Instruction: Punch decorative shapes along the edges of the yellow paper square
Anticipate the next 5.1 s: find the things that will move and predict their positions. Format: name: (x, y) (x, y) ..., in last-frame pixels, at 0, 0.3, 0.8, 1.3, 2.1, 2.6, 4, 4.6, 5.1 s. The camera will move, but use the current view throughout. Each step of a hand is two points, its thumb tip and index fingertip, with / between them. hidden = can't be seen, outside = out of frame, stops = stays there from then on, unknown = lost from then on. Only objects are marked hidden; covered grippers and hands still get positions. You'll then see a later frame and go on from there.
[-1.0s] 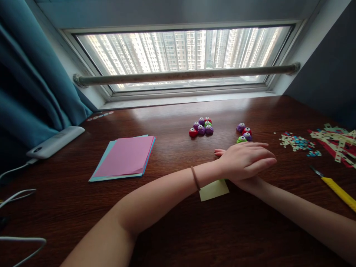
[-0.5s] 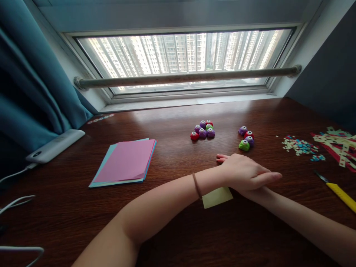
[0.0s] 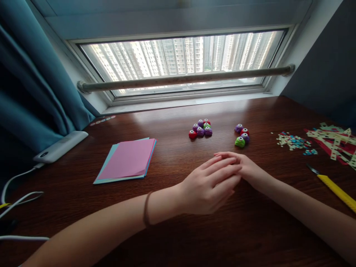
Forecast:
yellow paper square: (213, 186) (212, 183) (210, 183) (205, 195) (201, 196) (199, 192) (197, 182) (196, 181) (194, 173)
green craft punch: hidden (220, 174) (230, 151) (232, 142) stops
red craft punch: (192, 134) (192, 134) (192, 134) (192, 134) (192, 134) (192, 134) (192, 134) (192, 135) (207, 161)
left hand: (232, 193)/(242, 183) (212, 223)/(223, 204) (211, 221)/(223, 203) (206, 202)/(210, 189) (204, 199)/(196, 190) (201, 193)/(193, 188) (192, 179)/(187, 170) (190, 174)/(186, 167) (187, 171)/(181, 162)
right hand: (218, 165)/(215, 160) (222, 178)/(218, 172) (229, 153)/(229, 149) (220, 176)/(217, 175) (214, 187)/(214, 188) (222, 169)/(223, 171) (226, 143)/(222, 145) (196, 135)/(191, 134) (209, 166)/(208, 159)

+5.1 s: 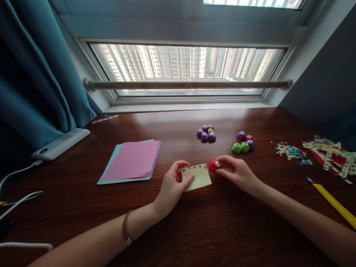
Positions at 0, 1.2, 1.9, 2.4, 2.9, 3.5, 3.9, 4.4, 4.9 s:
yellow paper square: (196, 177) (197, 181) (200, 185) (202, 186) (202, 185) (203, 185) (202, 184) stops
red craft punch: (214, 166) (213, 176) (211, 181) (210, 181) (211, 180) (213, 180) hidden hidden hidden
left hand: (195, 175)/(189, 166) (197, 178)/(193, 169) (198, 185)/(197, 173) (200, 189)/(199, 171) (201, 188)/(200, 165) (208, 203)/(213, 175) (215, 221)/(216, 180) (215, 224)/(217, 181) (216, 226)/(217, 182)
right hand: (217, 171)/(215, 165) (215, 180)/(213, 175) (216, 186)/(210, 179) (216, 186)/(210, 178) (215, 187)/(210, 175) (217, 169)/(215, 157) (204, 156)/(204, 148) (205, 160)/(202, 150) (204, 160)/(202, 154)

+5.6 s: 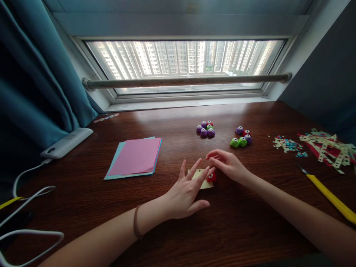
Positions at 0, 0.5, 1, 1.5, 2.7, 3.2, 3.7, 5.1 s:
yellow paper square: (200, 179) (201, 180) (198, 176) (198, 175) (208, 166) (204, 176) (204, 174) (197, 172)
red craft punch: (211, 177) (213, 172) (219, 159) (230, 150) (234, 145) stops
left hand: (209, 201)/(210, 168) (199, 177)/(194, 176) (197, 171)/(188, 172) (195, 170)/(188, 172) (203, 188)/(201, 187) (207, 188)/(209, 201) (203, 183)/(207, 194) (185, 176)/(184, 170)
right hand: (209, 160)/(207, 158) (215, 178)/(210, 171) (222, 167)/(220, 158) (230, 154)/(231, 149) (217, 177)/(215, 176) (209, 192)/(209, 193) (237, 148)/(238, 147) (211, 176)/(208, 177)

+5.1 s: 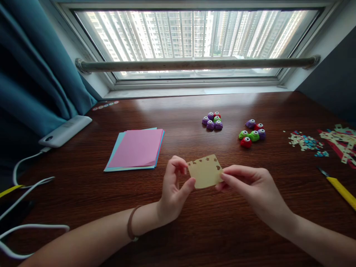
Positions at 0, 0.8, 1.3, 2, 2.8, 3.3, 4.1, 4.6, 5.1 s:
yellow paper square: (205, 171) (208, 178) (206, 183) (210, 185) (205, 175) (205, 169) (207, 171) (208, 175) (209, 176)
purple craft punch: (219, 126) (219, 126) (219, 126) (219, 126) (219, 126) (219, 129) (225, 168) (223, 172) (222, 175)
left hand: (191, 176)/(189, 168) (178, 168)/(194, 178) (183, 173)/(197, 178) (193, 173)/(194, 184) (192, 163)/(191, 174) (192, 162)/(191, 171) (195, 163)/(193, 172) (197, 167)/(194, 175) (198, 169)/(196, 175)
right hand: (222, 178)/(218, 178) (229, 175)/(223, 181) (227, 181)/(223, 186) (229, 186)/(223, 191) (224, 136)/(221, 126) (222, 133)/(219, 127) (225, 178)/(223, 164) (226, 177)/(222, 169) (226, 179)/(220, 170)

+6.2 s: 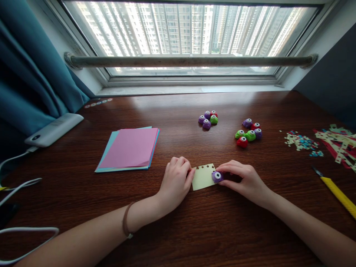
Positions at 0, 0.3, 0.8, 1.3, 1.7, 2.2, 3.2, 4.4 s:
purple craft punch: (217, 177) (217, 177) (217, 177) (218, 177) (218, 178) hidden hidden (234, 153)
left hand: (194, 169)/(191, 175) (199, 176)/(190, 176) (199, 176)/(190, 171) (209, 190)/(212, 168) (214, 199)/(223, 175) (215, 200)/(219, 178) (216, 200)/(219, 179) (207, 184)/(209, 166)
right hand: (221, 182)/(216, 173) (221, 182)/(216, 174) (220, 182)/(216, 173) (221, 183)/(217, 172) (223, 166)/(219, 154) (204, 148)/(207, 137) (203, 151)/(205, 145) (237, 157)/(235, 151)

